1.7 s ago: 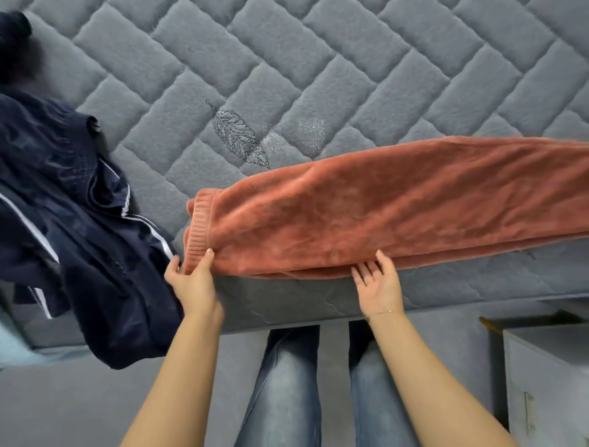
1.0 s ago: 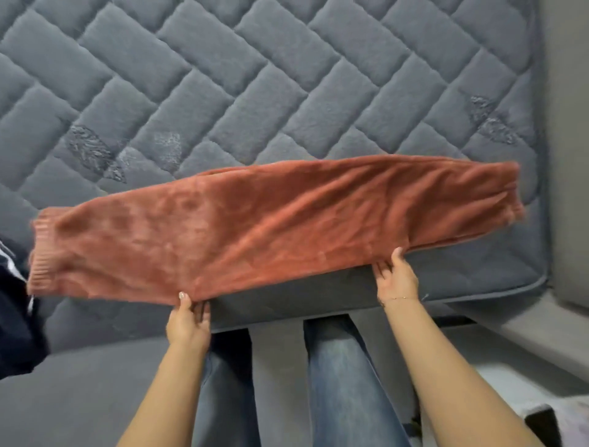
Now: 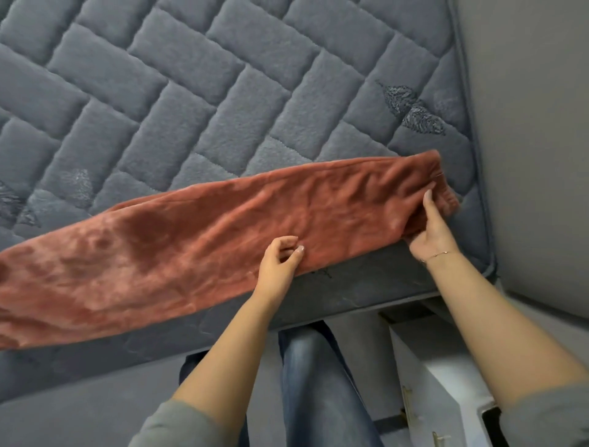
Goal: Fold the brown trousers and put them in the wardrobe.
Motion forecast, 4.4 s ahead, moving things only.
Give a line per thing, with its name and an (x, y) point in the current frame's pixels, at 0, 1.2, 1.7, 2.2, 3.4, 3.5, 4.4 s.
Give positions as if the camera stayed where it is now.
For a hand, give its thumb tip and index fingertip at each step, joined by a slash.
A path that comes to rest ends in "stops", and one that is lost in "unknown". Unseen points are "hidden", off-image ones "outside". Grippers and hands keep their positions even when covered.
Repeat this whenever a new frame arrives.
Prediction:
brown fleece trousers: (225, 240) (89, 276) (68, 287) (104, 274) outside outside outside
left hand: (300, 247)/(299, 241) outside outside (130, 267)/(110, 240) outside outside (39, 374)/(31, 359)
right hand: (421, 187)/(409, 195) (163, 279)/(172, 227) (121, 278)/(124, 237) (203, 226)/(187, 232) outside outside (21, 220)/(18, 213)

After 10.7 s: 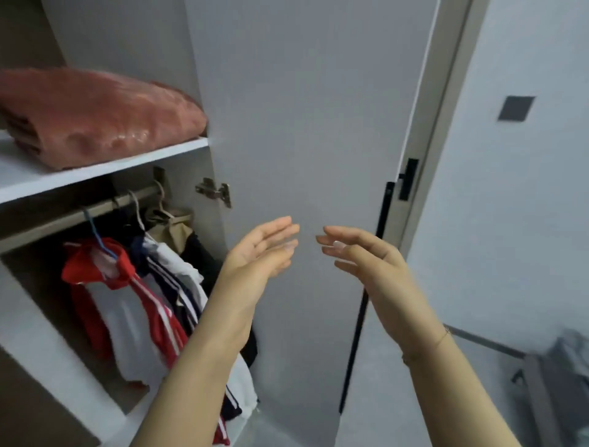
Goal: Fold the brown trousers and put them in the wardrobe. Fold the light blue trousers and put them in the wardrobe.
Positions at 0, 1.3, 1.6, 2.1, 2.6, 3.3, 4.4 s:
left hand: (289, 247)/(294, 219) outside outside outside outside outside outside
right hand: (336, 248)/(324, 232) outside outside outside outside outside outside

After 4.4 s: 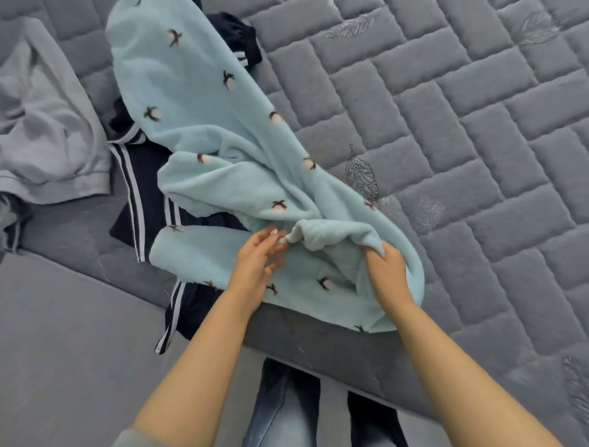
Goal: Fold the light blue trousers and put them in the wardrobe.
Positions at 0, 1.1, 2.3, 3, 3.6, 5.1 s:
light blue patterned trousers: (267, 198) (584, 277) outside outside outside (509, 354)
left hand: (277, 233)/(278, 226) outside outside outside outside (297, 298)/(299, 282)
right hand: (367, 245)/(359, 258) outside outside outside outside (340, 339)/(370, 291)

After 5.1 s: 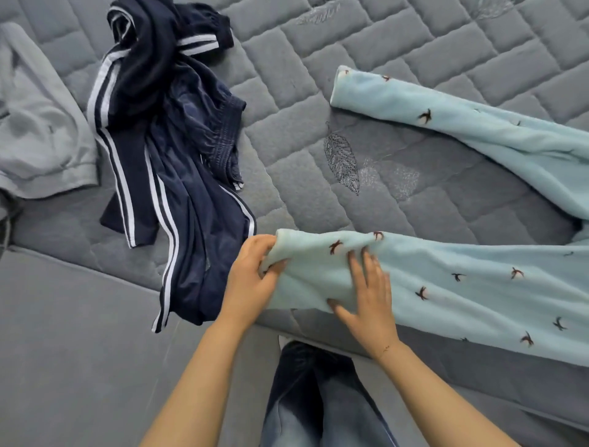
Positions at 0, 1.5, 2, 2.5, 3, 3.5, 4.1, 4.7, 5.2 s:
light blue patterned trousers: (479, 286) (567, 277) (575, 281) outside (575, 252) outside (580, 315) (584, 309) (555, 304)
left hand: (283, 258)/(283, 243) (517, 327)/(507, 326) (528, 361)/(522, 365) outside outside outside outside (528, 278)/(512, 265) (442, 146)/(420, 151)
right hand: (329, 301)/(353, 251) outside outside outside outside outside outside outside (467, 236)/(477, 224)

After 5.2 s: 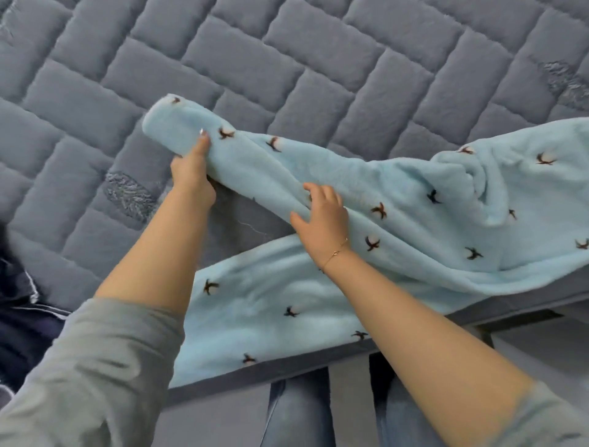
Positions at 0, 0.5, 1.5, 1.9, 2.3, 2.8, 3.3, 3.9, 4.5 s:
light blue patterned trousers: (405, 235) (394, 253) (377, 279) (369, 280) (372, 273) (379, 261) (399, 262) (440, 246) (441, 248)
left hand: (210, 128)/(207, 139) (136, 297)/(161, 285) (116, 372)/(110, 366) (112, 391)/(114, 386) (222, 371)/(231, 365) (376, 326)/(375, 323) (458, 303)/(451, 303) (454, 137)/(440, 167) (453, 143)/(431, 124)
right hand: (295, 210)/(303, 187) (311, 321)/(297, 314) (332, 326)/(333, 318) (323, 333)/(321, 330) (375, 323)/(367, 316) (515, 267)/(496, 261) outside (511, 209)/(510, 187) (573, 189)/outside

